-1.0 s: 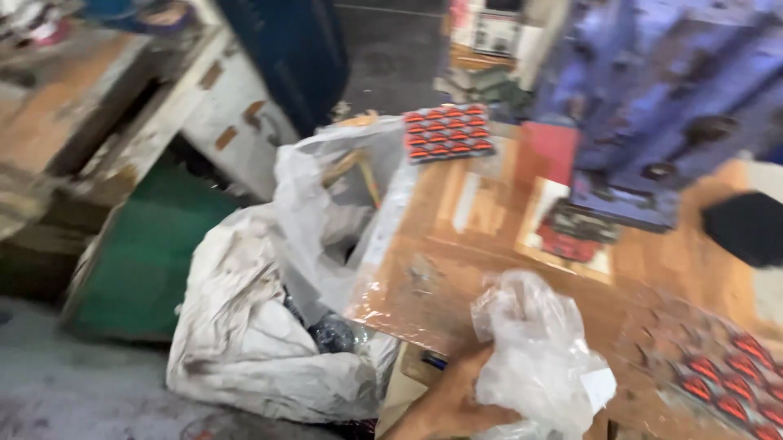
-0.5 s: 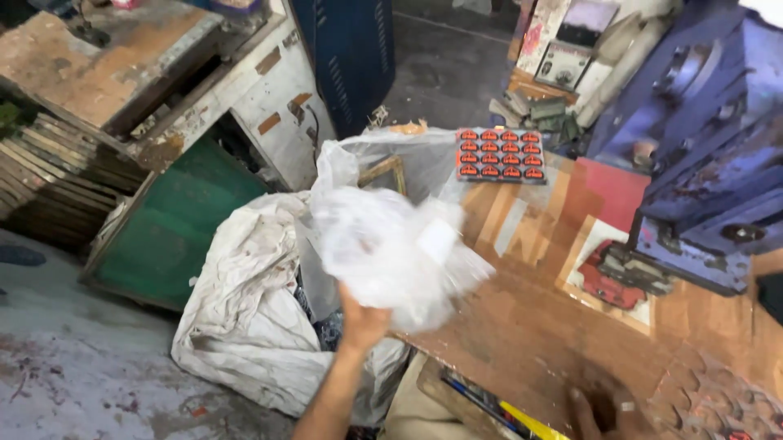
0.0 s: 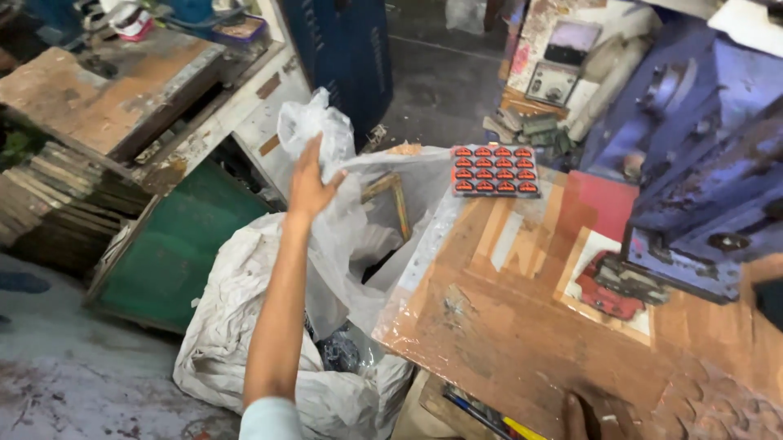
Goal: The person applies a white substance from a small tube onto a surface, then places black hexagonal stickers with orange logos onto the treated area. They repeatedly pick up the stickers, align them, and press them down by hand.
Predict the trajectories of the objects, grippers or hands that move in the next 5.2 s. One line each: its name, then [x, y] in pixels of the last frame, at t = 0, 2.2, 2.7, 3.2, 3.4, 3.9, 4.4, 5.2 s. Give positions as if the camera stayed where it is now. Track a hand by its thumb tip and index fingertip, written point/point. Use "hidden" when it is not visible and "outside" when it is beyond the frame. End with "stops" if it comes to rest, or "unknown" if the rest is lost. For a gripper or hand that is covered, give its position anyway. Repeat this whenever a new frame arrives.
stack of black fabric pieces: hidden outside outside [684, 361] [703, 384] [708, 426] outside outside
left hand: [347, 177]/[317, 135] [535, 392]/[545, 361] outside/[653, 389] [630, 398]/[593, 305] [627, 415]/[609, 313] outside/[605, 324] [647, 423]/[623, 319] [582, 378]/[583, 343]
right hand: [571, 405]/[573, 394] outside [701, 438]/outside outside/[655, 387] outside/[730, 385] outside/[688, 366] outside outside

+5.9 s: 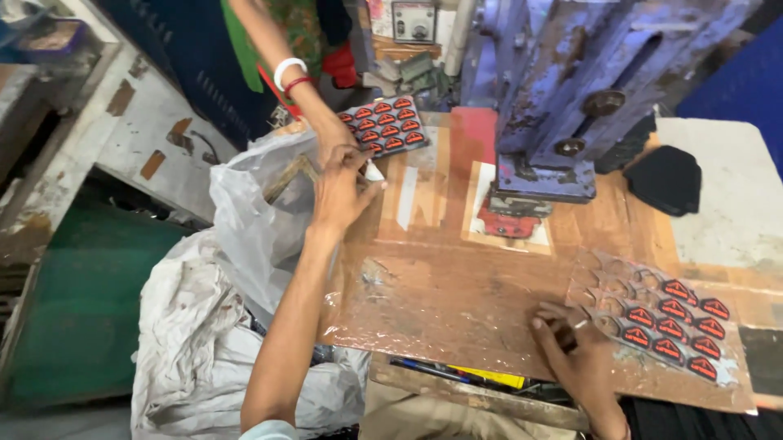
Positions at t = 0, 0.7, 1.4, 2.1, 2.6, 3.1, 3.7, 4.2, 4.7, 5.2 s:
small white glue bottle with green label: [372, 172] [506, 289] [522, 246] [517, 247] [515, 246] [516, 245] [521, 247] [517, 247] [521, 246] [508, 239]
left hand: [381, 184]/[365, 149] [497, 292]/[497, 275] [459, 300]/[460, 296] stops
right hand: [539, 323]/[544, 307] [504, 308]/[507, 287] [528, 258]/[534, 239] [522, 258]/[527, 240] [521, 257]/[526, 238] [525, 257]/[528, 237] [526, 259]/[529, 239] [523, 258]/[526, 239] [528, 257]/[532, 236] [516, 249]/[523, 230]

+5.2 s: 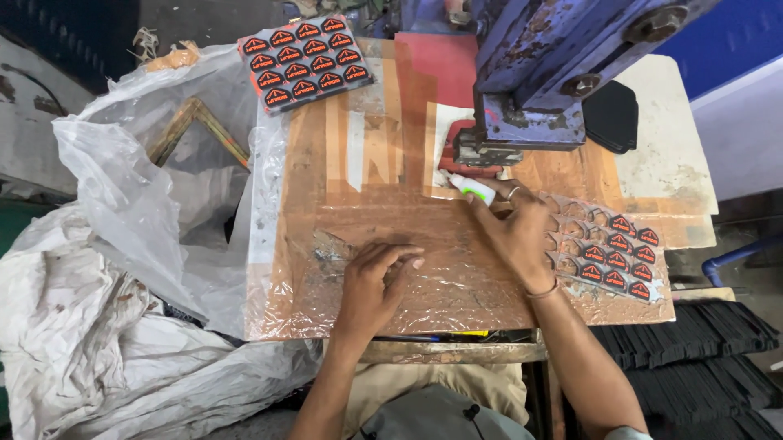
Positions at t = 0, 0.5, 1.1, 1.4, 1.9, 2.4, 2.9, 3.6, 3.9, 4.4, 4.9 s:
small white glue bottle with green label: [472, 188] [466, 187] [472, 194] [479, 191] [467, 195] [464, 193] [464, 193] [461, 189] [479, 201] [520, 225] [474, 199]
right hand: [473, 198]/[480, 176] [468, 196]/[471, 176] [474, 204]/[478, 184] [478, 199]/[487, 178] [466, 203]/[472, 183] [464, 203]/[469, 181] [465, 203]/[470, 181] [462, 201]/[467, 178] [481, 213]/[487, 191] [523, 235]/[522, 222] [475, 206]/[481, 188]

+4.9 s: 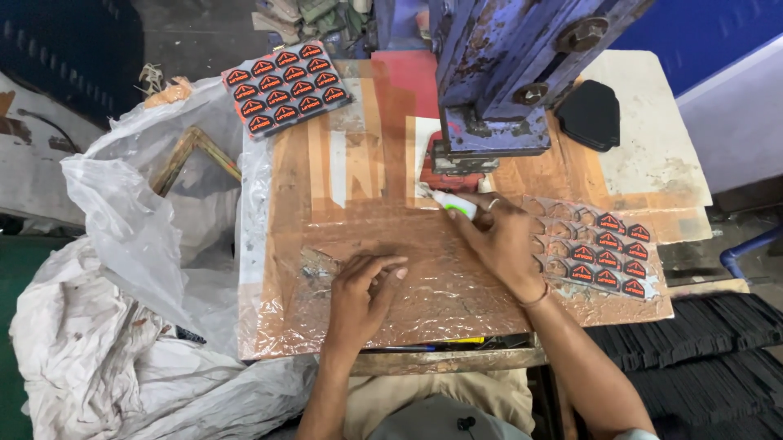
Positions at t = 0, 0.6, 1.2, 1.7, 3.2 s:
small white glue bottle with green label: [454, 204] [453, 205] [456, 201] [449, 207] [478, 249]
right hand: [456, 211]/[461, 193] [452, 215]/[458, 195] [458, 213]/[459, 194] [449, 215]/[452, 196] [485, 260]/[478, 253]

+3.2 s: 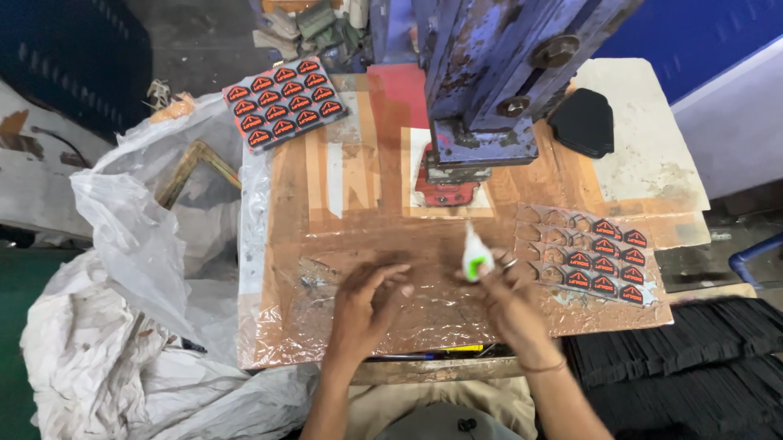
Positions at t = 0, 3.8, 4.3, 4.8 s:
small white glue bottle with green label: [475, 257] outside outside hidden
left hand: [405, 286]/[404, 271] outside outside [309, 83]/[290, 39]

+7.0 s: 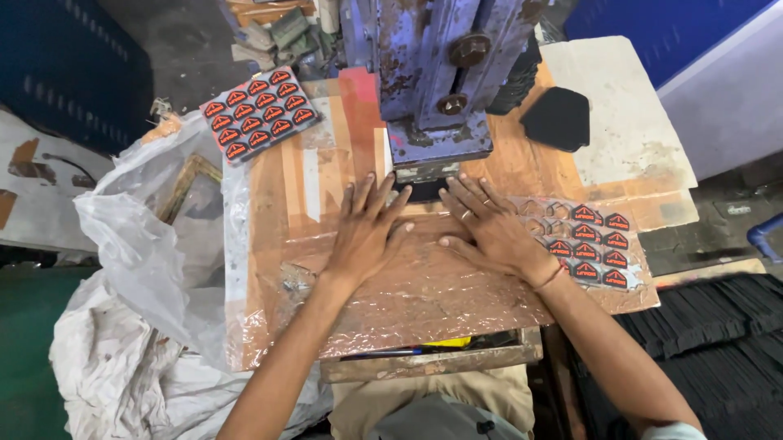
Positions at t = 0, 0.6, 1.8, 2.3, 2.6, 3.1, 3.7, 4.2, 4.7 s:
clear sheet of orange logo stickers: [571, 243] [571, 243] [515, 261] [443, 192] [440, 195] [440, 195] [441, 198] [443, 189] [443, 189]
clear sheet of black hexagonal patches: hidden hidden [371, 253] [375, 247] [373, 250] [372, 249] [374, 252] [335, 319] [424, 306]
left hand: [411, 227]/[409, 189] [415, 229]/[405, 193] [406, 256]/[397, 199] [415, 255]/[402, 199] [404, 251]/[401, 199] [401, 258]/[401, 198] [407, 256]/[401, 204] [386, 290]/[395, 266] [416, 318]/[420, 301]
right hand: [440, 242]/[444, 190] [442, 232]/[443, 194] [543, 260]/[540, 235] [470, 189]/[471, 168] [469, 176]/[470, 174] [471, 173]/[471, 156] [472, 177]/[474, 153] [487, 279]/[481, 257] [412, 371]/[444, 272]

